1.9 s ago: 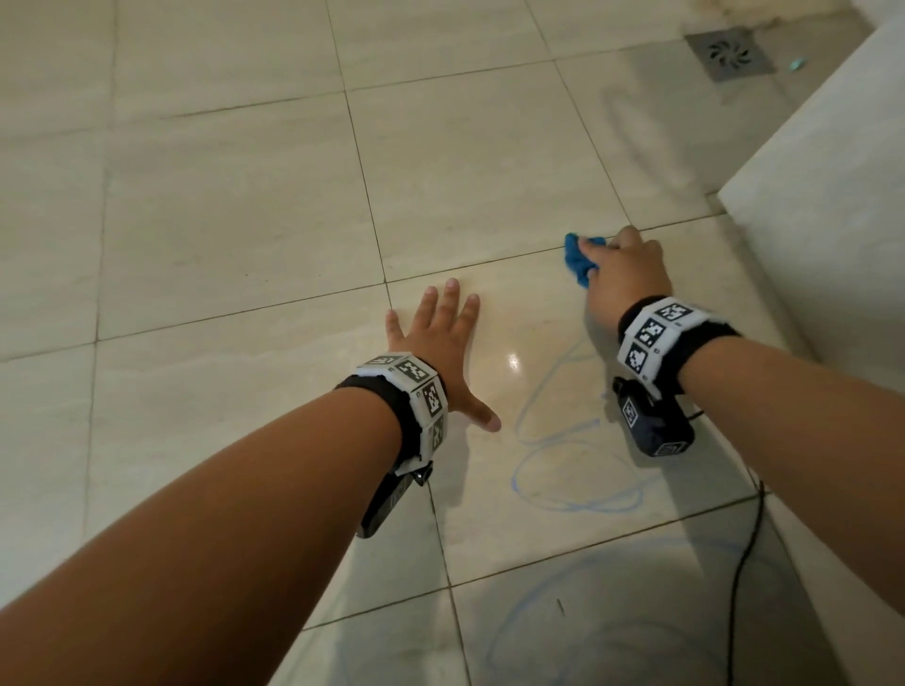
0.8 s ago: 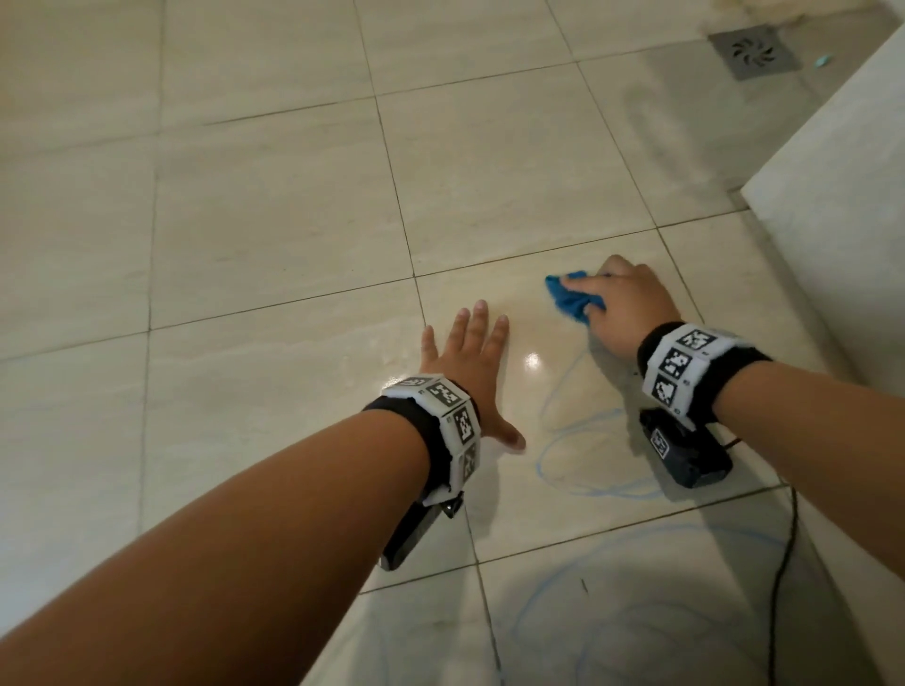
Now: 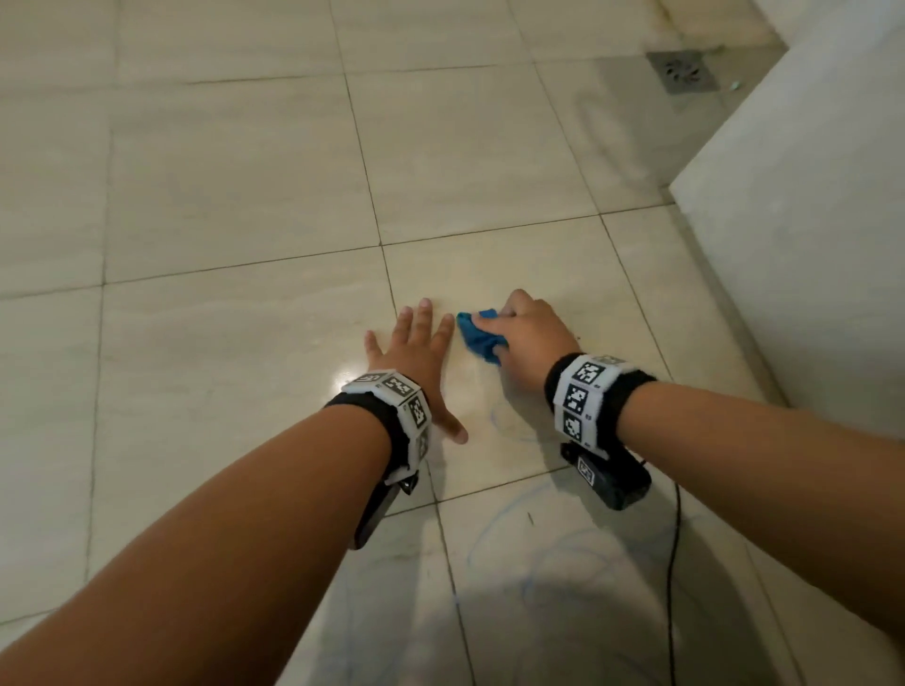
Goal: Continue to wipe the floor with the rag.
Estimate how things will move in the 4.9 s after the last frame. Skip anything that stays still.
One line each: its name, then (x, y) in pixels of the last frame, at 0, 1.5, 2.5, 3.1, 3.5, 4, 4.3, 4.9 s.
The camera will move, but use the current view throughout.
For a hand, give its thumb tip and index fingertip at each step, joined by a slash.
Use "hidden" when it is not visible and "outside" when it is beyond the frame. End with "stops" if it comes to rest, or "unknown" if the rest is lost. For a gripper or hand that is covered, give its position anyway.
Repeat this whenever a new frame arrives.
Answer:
blue rag: (479, 335) (501, 397) (549, 302) (617, 292) (615, 309) (587, 374) (568, 369) (538, 381)
left hand: (462, 439)/(445, 313) (462, 440)/(446, 312) (459, 440)/(450, 308) (461, 440)/(450, 307) (460, 440)/(451, 307) (477, 459)/(465, 326) (471, 477)/(473, 343) (470, 475)/(474, 341)
right hand: (475, 343)/(489, 337) (509, 401)/(489, 378) (545, 293)/(535, 270) (608, 276)/(601, 271) (615, 299)/(604, 277) (584, 365)/(580, 352) (572, 356)/(556, 333) (538, 380)/(528, 357)

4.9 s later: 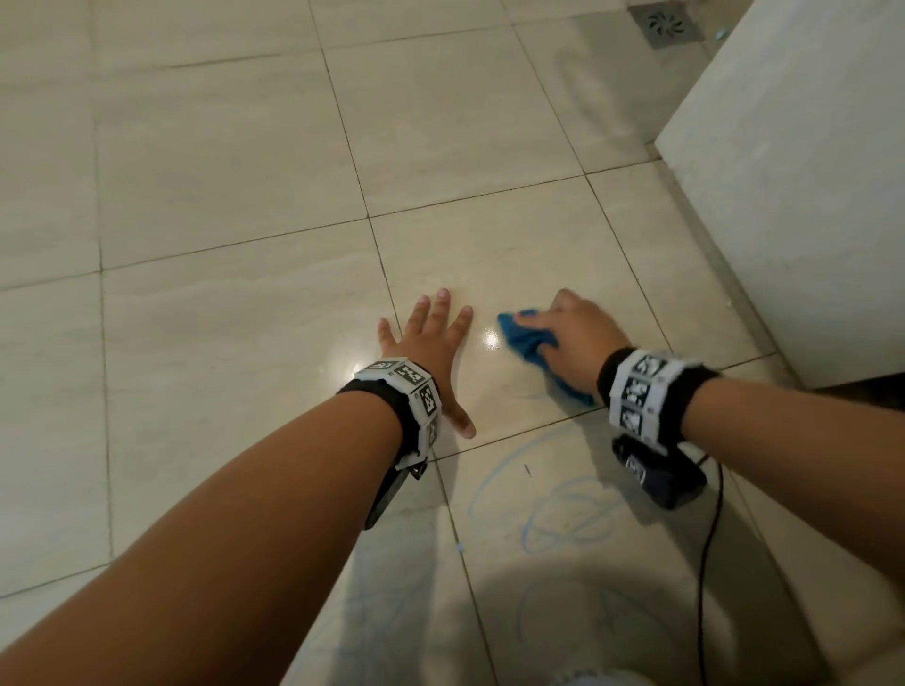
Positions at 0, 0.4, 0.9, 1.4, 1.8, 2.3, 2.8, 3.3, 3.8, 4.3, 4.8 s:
blue rag: (529, 341) (556, 334) (554, 356) (537, 406) (550, 405) (627, 339) (623, 325) (556, 342) (531, 385) (566, 382) (564, 384)
right hand: (529, 339)/(518, 319) (552, 326)/(547, 309) (554, 354)/(549, 335) (549, 397)/(515, 373) (567, 396)/(529, 376) (631, 330)/(620, 304) (622, 319)/(625, 297) (562, 350)/(552, 328) (545, 381)/(521, 358) (572, 376)/(559, 347) (564, 381)/(548, 349)

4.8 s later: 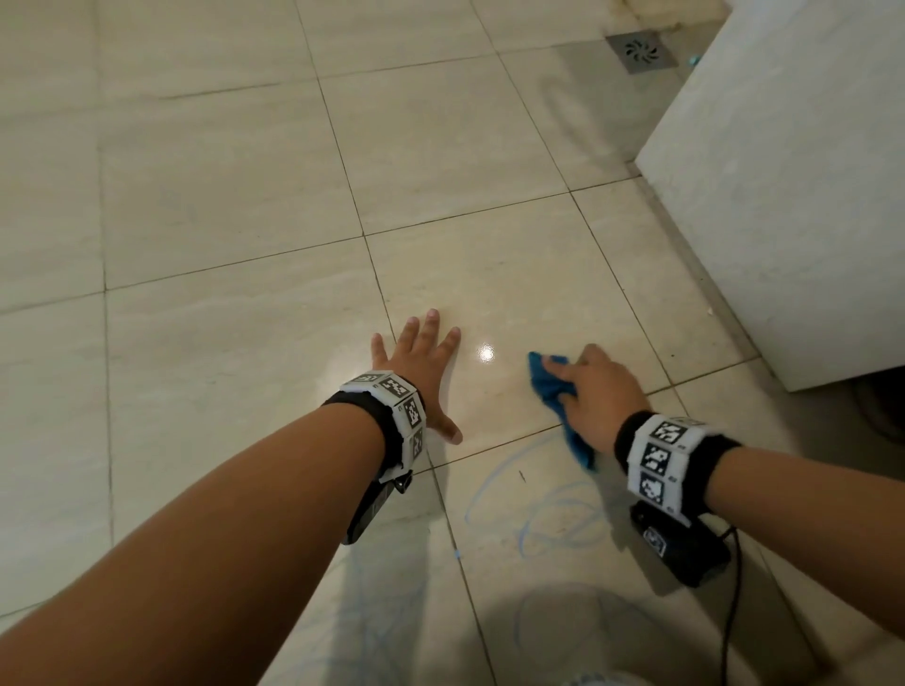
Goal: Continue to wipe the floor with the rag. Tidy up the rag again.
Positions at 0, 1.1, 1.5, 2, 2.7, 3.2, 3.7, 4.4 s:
blue rag: (556, 392) (346, 383) outside outside outside outside outside outside
left hand: (456, 440)/(452, 327) outside unknown
right hand: (556, 388)/(539, 358) (347, 364)/(339, 314) unknown

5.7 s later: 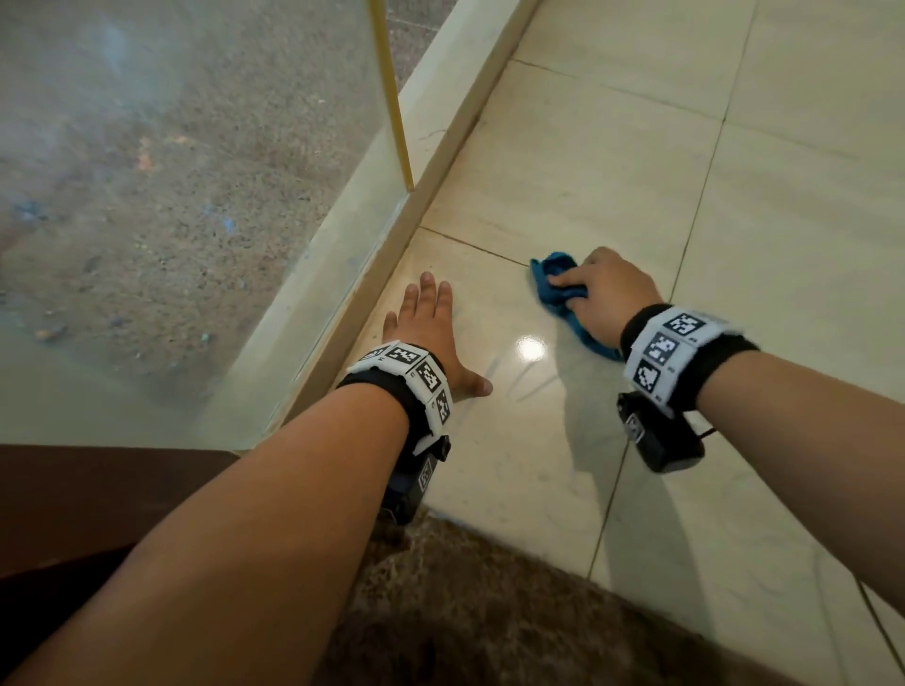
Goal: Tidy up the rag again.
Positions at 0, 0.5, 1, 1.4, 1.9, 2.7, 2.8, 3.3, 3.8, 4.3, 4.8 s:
blue rag: (557, 291) (548, 341) (539, 341) (546, 338) (555, 346) (576, 351) (578, 338) (641, 306) (604, 351) (567, 409) (552, 461)
left hand: (488, 387)/(441, 279) (524, 406)/(502, 275) (504, 439)/(504, 306) stops
right hand: (568, 300)/(545, 278) (566, 353)/(538, 327) (561, 346)/(538, 331) (558, 346)/(542, 335) (559, 366)/(541, 344) (594, 362)/(576, 341) (601, 346)/(588, 326) (651, 328)/(632, 295) (629, 360)/(594, 329) (592, 429)/(552, 411) (573, 468)/(533, 451)

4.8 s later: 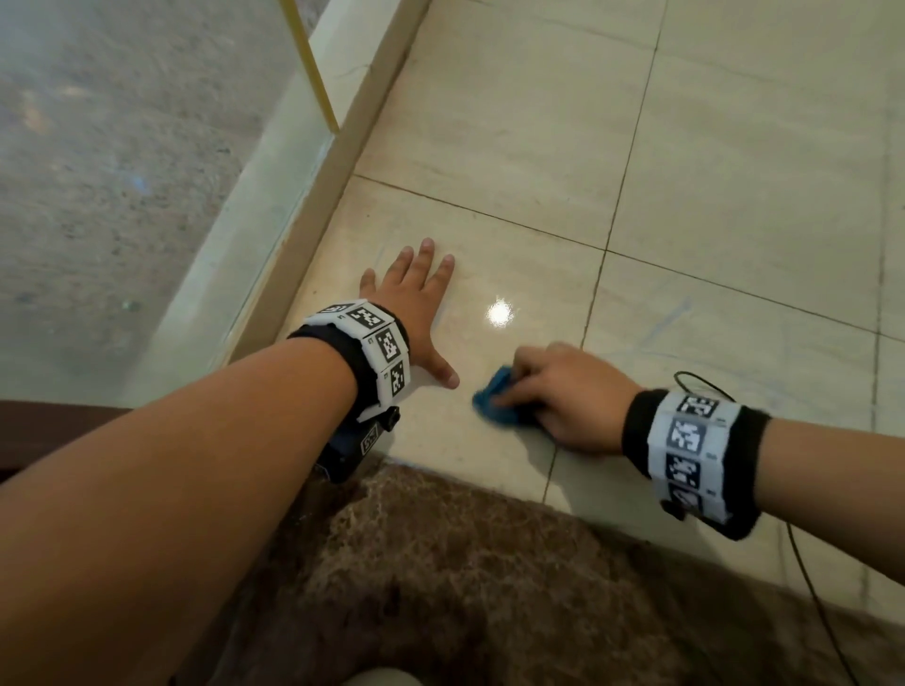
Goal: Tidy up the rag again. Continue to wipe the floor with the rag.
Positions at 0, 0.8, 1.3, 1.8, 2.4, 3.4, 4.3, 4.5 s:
blue rag: (502, 399) (547, 302) (567, 241) (548, 264) (538, 243) (470, 268) (435, 244) (438, 227)
left hand: (454, 383)/(445, 253) (455, 384)/(446, 251) (456, 382)/(448, 248) (528, 303)/(510, 190) (508, 216)/(514, 196) (458, 248)/(458, 196) (464, 278)/(476, 223) (463, 257)/(466, 202)
right hand: (523, 403)/(484, 391) (565, 297)/(529, 283) (580, 246)/(554, 221) (554, 249)/(554, 239) (586, 231)/(592, 239) (552, 256)/(526, 211) (514, 311)/(521, 239) (513, 311)/(521, 237)

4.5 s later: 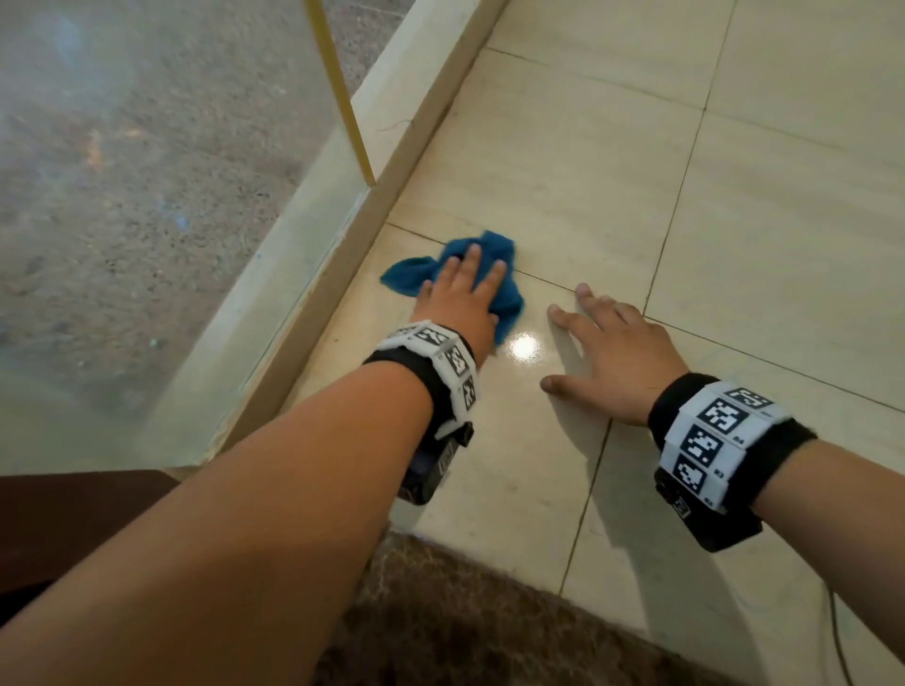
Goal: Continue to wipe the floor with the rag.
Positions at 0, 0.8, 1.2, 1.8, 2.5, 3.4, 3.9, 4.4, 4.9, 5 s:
blue rag: (467, 280) (461, 333) (446, 362) (384, 373) (381, 424) (377, 417) (499, 386) (535, 368) (619, 350) (650, 377)
left hand: (490, 313)/(497, 256) (465, 378)/(489, 307) (460, 417)/(481, 339) (424, 414)/(415, 339) (417, 459)/(397, 381) (406, 457)/(399, 374) (494, 438)/(547, 377) (522, 416)/(580, 359) (615, 399)/(671, 357) (634, 418)/(695, 386)
right hand: (539, 374)/(552, 297) (534, 375)/(546, 298) (497, 406)/(521, 305) (496, 407)/(521, 305) (497, 408)/(520, 305) (499, 406)/(522, 304) (589, 399)/(607, 308) (587, 396)/(610, 303) (698, 415)/(733, 337) (719, 428)/(753, 353)

